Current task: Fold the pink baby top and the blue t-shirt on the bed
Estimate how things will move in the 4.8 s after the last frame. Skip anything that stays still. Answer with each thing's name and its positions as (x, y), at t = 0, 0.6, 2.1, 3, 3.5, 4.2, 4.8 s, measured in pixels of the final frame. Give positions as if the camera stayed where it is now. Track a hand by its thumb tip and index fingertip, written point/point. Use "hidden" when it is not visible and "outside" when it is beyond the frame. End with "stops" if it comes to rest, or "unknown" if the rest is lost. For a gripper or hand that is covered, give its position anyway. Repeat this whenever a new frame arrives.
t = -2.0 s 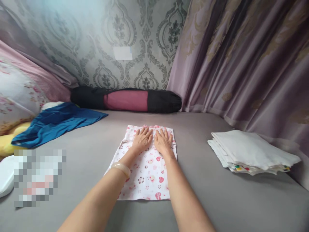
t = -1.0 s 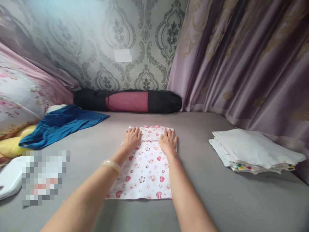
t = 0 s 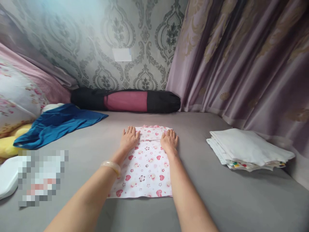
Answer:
left hand: (139, 133)/(135, 128) (143, 136)/(143, 130) (140, 134)/(141, 129) (135, 133)/(138, 126) (142, 134)/(143, 130) (132, 137)/(127, 130) (117, 163)/(114, 156)
right hand: (165, 134)/(169, 130) (158, 134)/(158, 128) (145, 135)/(146, 129) (139, 133)/(140, 128) (152, 132)/(153, 126) (171, 145)/(171, 134) (179, 165)/(176, 158)

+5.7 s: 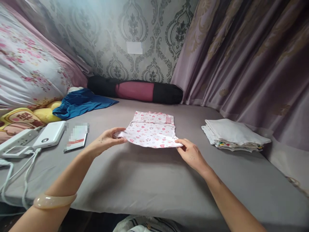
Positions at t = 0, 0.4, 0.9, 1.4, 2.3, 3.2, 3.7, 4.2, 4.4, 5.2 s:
left hand: (127, 139)/(127, 131) (119, 138)/(124, 135) (118, 144)/(120, 145) (127, 122)/(129, 124) (133, 116)/(133, 118) (145, 121)/(144, 118) (151, 125)/(151, 120) (152, 126)/(152, 121) (151, 125)/(150, 120) (148, 123)/(144, 119)
right hand: (178, 147)/(174, 143) (184, 144)/(178, 141) (188, 153)/(184, 155) (178, 128)/(176, 128) (174, 122)/(175, 123) (164, 122)/(162, 120) (153, 126)/(153, 120) (153, 126)/(153, 120) (154, 125)/(154, 120) (159, 125)/(160, 120)

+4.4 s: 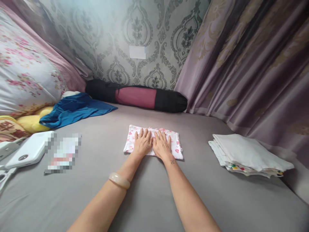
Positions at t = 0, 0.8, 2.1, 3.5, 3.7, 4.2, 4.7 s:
left hand: (152, 138)/(151, 132) (148, 136)/(143, 130) (139, 133)/(136, 130) (142, 135)/(142, 131) (140, 133)/(141, 129) (138, 131)/(139, 129) (142, 136)/(141, 132)
right hand: (154, 139)/(155, 132) (160, 139)/(162, 132) (170, 138)/(173, 132) (165, 138)/(168, 132) (162, 136)/(165, 131) (160, 136)/(163, 131) (149, 136)/(153, 129)

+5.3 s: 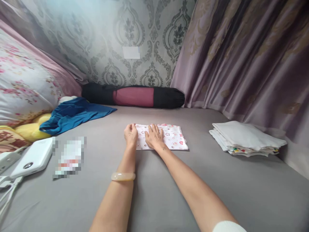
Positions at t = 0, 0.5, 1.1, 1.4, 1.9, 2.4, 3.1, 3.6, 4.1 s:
left hand: (134, 125)/(136, 125) (127, 127)/(128, 126) (120, 127)/(121, 128) (119, 129)/(120, 128) (116, 129)/(117, 129) (117, 129)/(117, 128) (129, 125)/(129, 124) (148, 134)/(153, 129) (153, 134)/(154, 130)
right hand: (146, 132)/(149, 126) (145, 132)/(148, 126) (137, 132)/(140, 127) (137, 132)/(140, 127) (130, 132)/(131, 126) (131, 134)/(131, 129) (138, 136)/(138, 130) (153, 135)/(153, 128) (156, 134)/(156, 128)

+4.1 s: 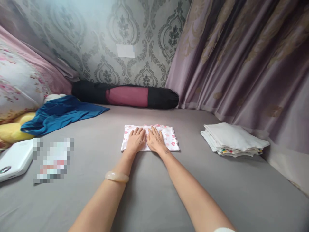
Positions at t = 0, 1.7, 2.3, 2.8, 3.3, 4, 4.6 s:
pink patterned baby top: (150, 138) (151, 138) (151, 139) (152, 135) (153, 120) (154, 140) (154, 141)
left hand: (145, 135)/(146, 131) (140, 122)/(138, 122) (135, 131)/(137, 128) (134, 127)/(135, 126) unknown
right hand: (148, 135)/(149, 129) (168, 130)/(166, 127) (167, 130)/(167, 128) (173, 128)/(172, 126) (181, 116)/(175, 114) (182, 147)/(174, 147) (182, 152)/(174, 152)

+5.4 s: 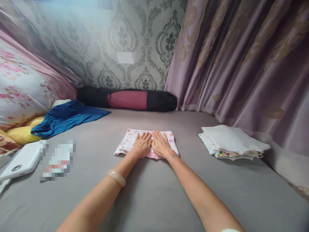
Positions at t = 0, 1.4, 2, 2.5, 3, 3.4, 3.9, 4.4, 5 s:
left hand: (151, 141)/(152, 135) (149, 139)/(150, 134) (144, 137)/(140, 134) (142, 139)/(142, 136) (138, 137)/(137, 134) (139, 137)/(136, 135) (134, 140)/(134, 136) (132, 139)/(133, 141) (130, 141)/(133, 141)
right hand: (153, 141)/(152, 133) (153, 139)/(152, 132) (157, 137)/(158, 132) (157, 140)/(158, 134) (162, 137)/(165, 132) (162, 137)/(166, 133) (165, 139)/(168, 134) (155, 139)/(157, 134) (150, 139)/(152, 134)

